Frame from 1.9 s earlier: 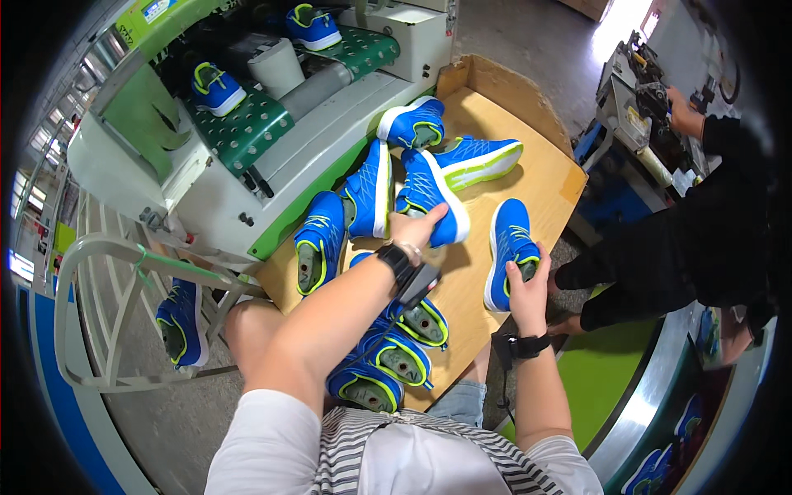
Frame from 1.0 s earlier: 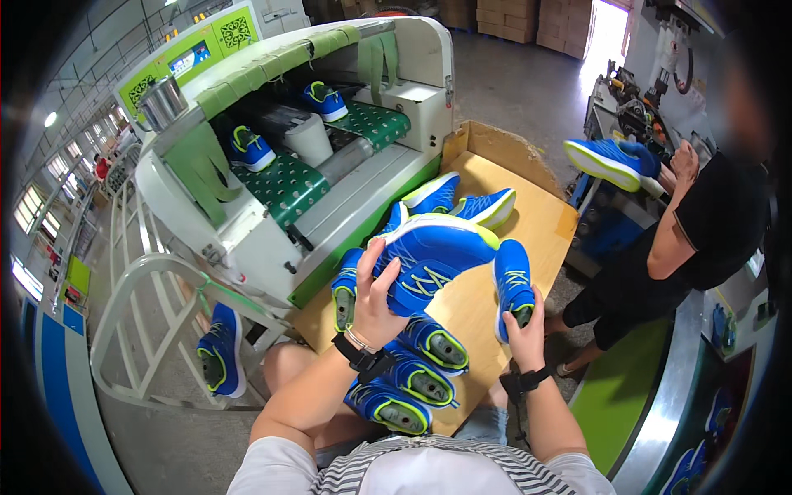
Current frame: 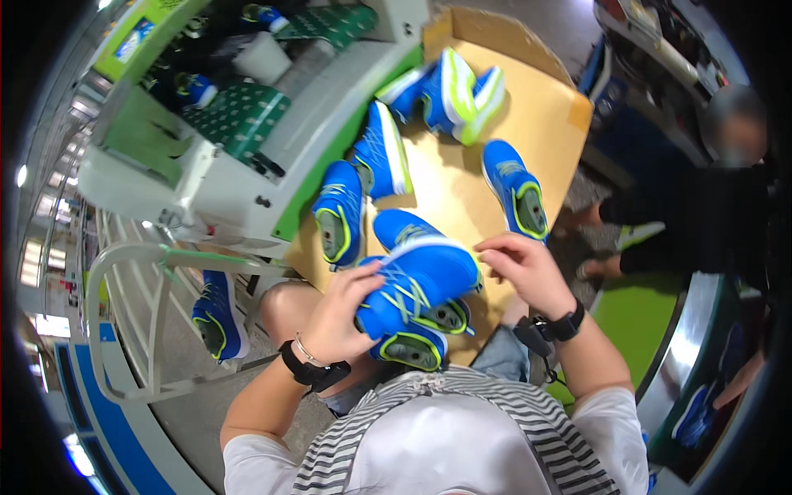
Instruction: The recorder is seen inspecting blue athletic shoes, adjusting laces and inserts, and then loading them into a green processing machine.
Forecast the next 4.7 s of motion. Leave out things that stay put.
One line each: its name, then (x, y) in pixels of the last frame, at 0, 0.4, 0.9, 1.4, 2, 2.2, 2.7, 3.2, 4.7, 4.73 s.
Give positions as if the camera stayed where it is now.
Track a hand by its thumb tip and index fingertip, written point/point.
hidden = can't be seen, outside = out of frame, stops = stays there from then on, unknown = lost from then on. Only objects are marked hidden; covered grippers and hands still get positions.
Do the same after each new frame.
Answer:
blue athletic shoe: (418, 282) (426, 289) (428, 288) (438, 292) (438, 298) (439, 299) (442, 299) (441, 296) (228, 97) (235, 90)
blue athletic shoe: (515, 189) (515, 189) (515, 189) (515, 189) (515, 189) (515, 189) (515, 189) (515, 189) outside (316, 3)
left hand: (381, 323)/(374, 275) (386, 326)/(382, 285) (386, 329)/(395, 283) (387, 330)/(407, 285) (394, 345)/(416, 297) (393, 343)/(416, 298) (394, 341)/(418, 298) (386, 333)/(412, 291) (267, 88)/(216, 84) (280, 86)/(229, 72)
right hand: (488, 254)/(481, 251) (483, 263)/(465, 262) (473, 270)/(458, 281) (487, 276)/(478, 272) (487, 295)/(485, 283) (490, 292)/(487, 282) (486, 291)/(487, 286) (486, 287)/(482, 277) (350, 18)/outside (344, 16)/outside

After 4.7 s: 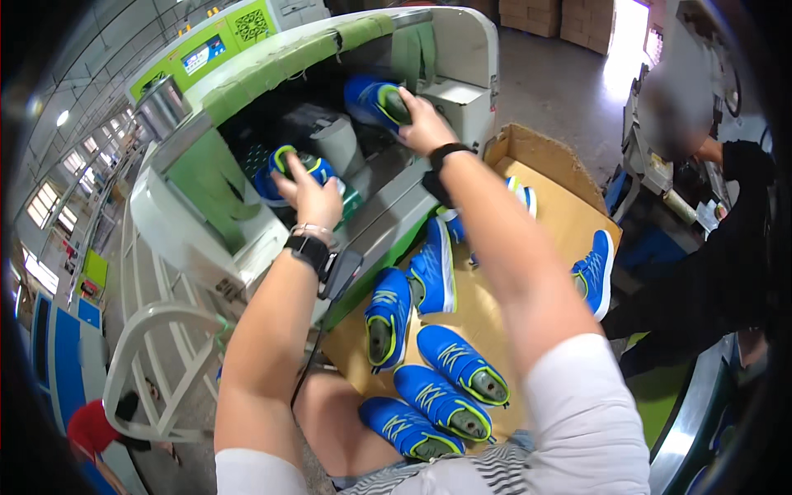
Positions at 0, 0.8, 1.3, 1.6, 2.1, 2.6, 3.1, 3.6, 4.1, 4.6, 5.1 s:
blue athletic shoe: (291, 176) (258, 172) (258, 172) (258, 172) (258, 172) (258, 172) (258, 172) (258, 172) hidden hidden hidden
blue athletic shoe: (379, 105) (339, 109) (339, 109) (339, 109) (339, 109) (339, 109) (339, 109) (339, 109) hidden hidden hidden
blue athletic shoe: (501, 223) (501, 223) (501, 223) (501, 223) (501, 223) (501, 223) (501, 223) (501, 223) (501, 223) (501, 223) (483, 224)
blue athletic shoe: (484, 222) (484, 222) (484, 222) (484, 222) (484, 222) (484, 222) (484, 222) (495, 215) (541, 337) (542, 340) (553, 301)
blue athletic shoe: (594, 273) (559, 303) (520, 322) (497, 331) (436, 335) (443, 335) (291, 197) (274, 180) stops
blue athletic shoe: hidden hidden (533, 235) (536, 233) (553, 303) (517, 323) (376, 117) (352, 117) stops
left hand: (331, 181)/(285, 153) (444, 370)/(435, 330) (536, 348)/(495, 310) (479, 361)/(464, 314) (416, 389)/(414, 350) (412, 385)/(417, 341) (299, 185)/(250, 174) (362, 296)/(350, 260) (393, 360)/(394, 330) (459, 365)/(452, 343) (477, 235)/(475, 246)
right hand: (401, 125)/(398, 89) (553, 318)/(572, 287) (557, 311)/(559, 297) (525, 220)/(552, 206) (542, 343)/(573, 314) (519, 366)/(535, 343) (398, 130)/(394, 91) (477, 260)/(483, 209) (539, 382)/(562, 338) (542, 367)/(566, 331) (542, 326)/(568, 299)

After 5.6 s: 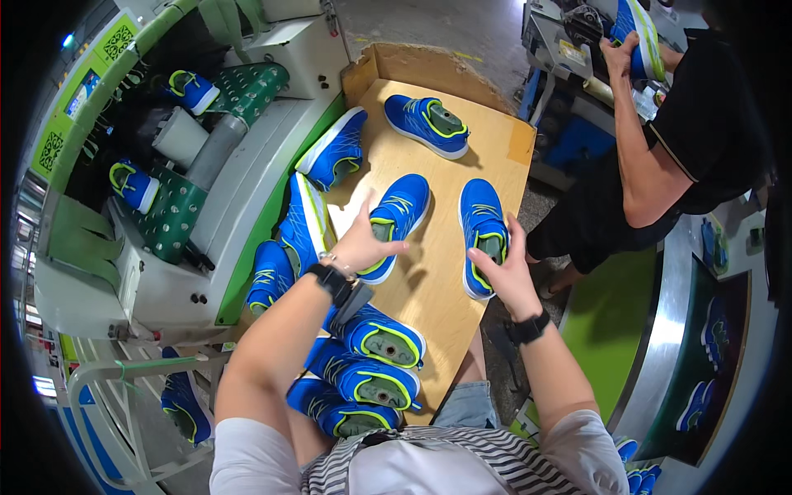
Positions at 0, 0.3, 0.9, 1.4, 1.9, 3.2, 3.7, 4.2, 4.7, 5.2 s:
blue athletic shoe: (394, 223) (415, 227) (213, 279) (152, 205) (113, 215) stops
blue athletic shoe: (483, 236) (490, 250) (383, 268) (328, 234) (166, 111) stops
blue athletic shoe: (427, 125) (427, 125) (427, 125) (427, 125) (427, 125) (427, 125) (437, 162) (463, 237) (455, 275) (442, 291)
blue athletic shoe: hidden hidden hidden hidden (357, 114) (348, 232) (367, 225) (404, 234) (359, 240) (302, 353)
left hand: (406, 248)/(371, 196) (389, 273)/(394, 225) (283, 303)/(228, 268) (161, 186)/(137, 193) (195, 224)/(150, 209) (383, 246)/(355, 230) (395, 235)/(356, 221) (413, 270)/(373, 209) (378, 272)/(321, 205) (315, 364)/(286, 320)
right hand: (477, 255)/(506, 217) (476, 298)/(506, 266) (424, 309)/(444, 285) (404, 260)/(420, 189) (263, 142)/(237, 124) (370, 203)/(383, 176) (454, 178)/(470, 163) (463, 264)/(483, 221) (456, 313)/(478, 288) (459, 324)/(457, 306)

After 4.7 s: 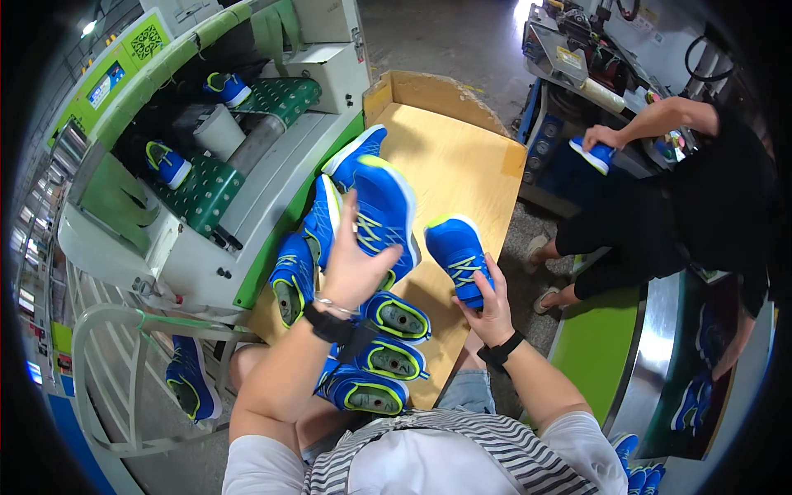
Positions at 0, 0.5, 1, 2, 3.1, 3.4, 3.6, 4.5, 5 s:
blue athletic shoe: (396, 316) (396, 316) (396, 316) (266, 89) (242, 93) (235, 94) (235, 94) (235, 94) hidden
blue athletic shoe: (386, 358) (386, 358) (386, 358) (386, 358) (386, 358) (374, 346) (383, 338) (284, 85) (233, 86)
blue athletic shoe: (460, 259) (443, 276) (440, 249) (426, 253) stops
blue athletic shoe: (385, 217) (319, 324) (328, 310) (178, 166) (166, 171) stops
blue athletic shoe: hidden (396, 156) (396, 156) hidden (322, 254) (295, 307) (304, 322) (231, 168) (216, 154)
left hand: (396, 249)/(352, 190) (330, 336)/(306, 296) (335, 355)/(307, 308) (210, 152)/(167, 167) (362, 307)/(297, 274) (341, 356)/(258, 314) (338, 363)/(263, 327) (246, 151)/(198, 168) (221, 150)/(180, 153)
right hand: (459, 299)/(480, 270) (461, 311)/(461, 287) (454, 259)/(452, 217) (289, 92)/(294, 56) (376, 321)/(375, 242) (391, 366)/(389, 318) (410, 337)/(407, 304) (307, 81)/(315, 48) (441, 273)/(440, 227)

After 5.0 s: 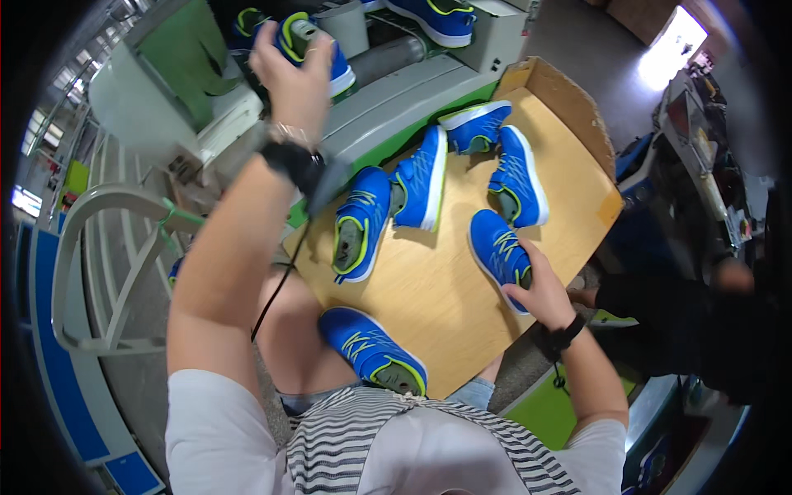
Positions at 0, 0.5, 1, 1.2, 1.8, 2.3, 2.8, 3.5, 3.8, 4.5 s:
blue athletic shoe: (420, 179) (420, 179) (420, 179) (420, 179) (420, 179) (420, 179) (420, 179) (420, 179) (408, 178) (450, 227)
blue athletic shoe: (359, 223) (356, 223) (353, 243) (462, 222) (531, 261) (566, 256) (447, 16) (392, 0) stops
blue athletic shoe: (501, 256) (448, 347) stops
blue athletic shoe: (314, 52) (276, 42) stops
blue athletic shoe: (519, 177) (519, 177) (519, 241) (486, 273) (482, 253) (501, 225) (317, 80) (299, 41) stops
blue athletic shoe: hidden hidden hidden hidden (479, 165) (479, 165) (479, 165) (511, 203) (536, 251) (548, 261)
left hand: (331, 49)/(274, 34) (358, 245)/(328, 216) (344, 276)/(330, 233) (457, 274)/(428, 207) (498, 275)/(471, 224) (463, 270)/(489, 233) (331, 87)/(299, 54) (397, 153)/(377, 116) (401, 188)/(379, 184) (414, 263)/(433, 218)
right hand: (505, 281)/(522, 235) (475, 222)/(495, 184) (516, 264)/(536, 231) (515, 280)/(547, 240) (517, 293)/(551, 261) (528, 299)/(581, 294) (475, 31)/(488, 3) (514, 214)/(537, 191) (535, 288)/(554, 253) (535, 300)/(563, 273)

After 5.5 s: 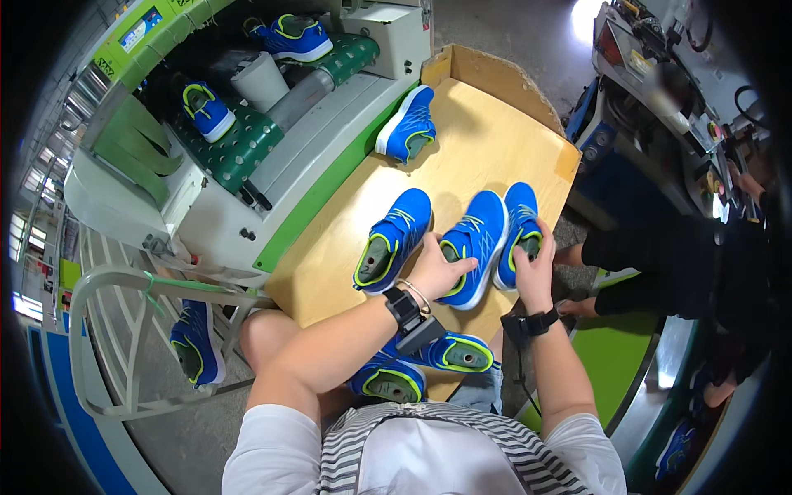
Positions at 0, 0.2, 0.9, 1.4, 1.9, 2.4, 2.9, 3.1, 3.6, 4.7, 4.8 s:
blue athletic shoe: (406, 124) (406, 124) (362, 191) (318, 260) stops
blue athletic shoe: (387, 379) (387, 379) (387, 379) (387, 379) (386, 361) (354, 408) stops
blue athletic shoe: (448, 351) (448, 351) (448, 351) (426, 344) (443, 314) (436, 328) (427, 340) (424, 343) (420, 346) stops
blue athletic shoe: (519, 233) (503, 230) (501, 241) (499, 248) stops
left hand: (475, 266)/(443, 241) (449, 187)/(435, 156) (343, 186)/(354, 191) (315, 332)/(305, 303) (366, 362)/(385, 334) (366, 318)/(374, 300) (360, 336)/(363, 322) (355, 341)/(359, 326) (350, 344)/(351, 332) stops
right hand: (517, 252)/(536, 223) (497, 267)/(512, 236) (500, 269)/(513, 239) (454, 345)/(460, 291) (457, 359)/(476, 311) (455, 363)/(482, 324) (462, 366)/(467, 344) (463, 366)/(465, 348) (462, 368)/(457, 354) stops

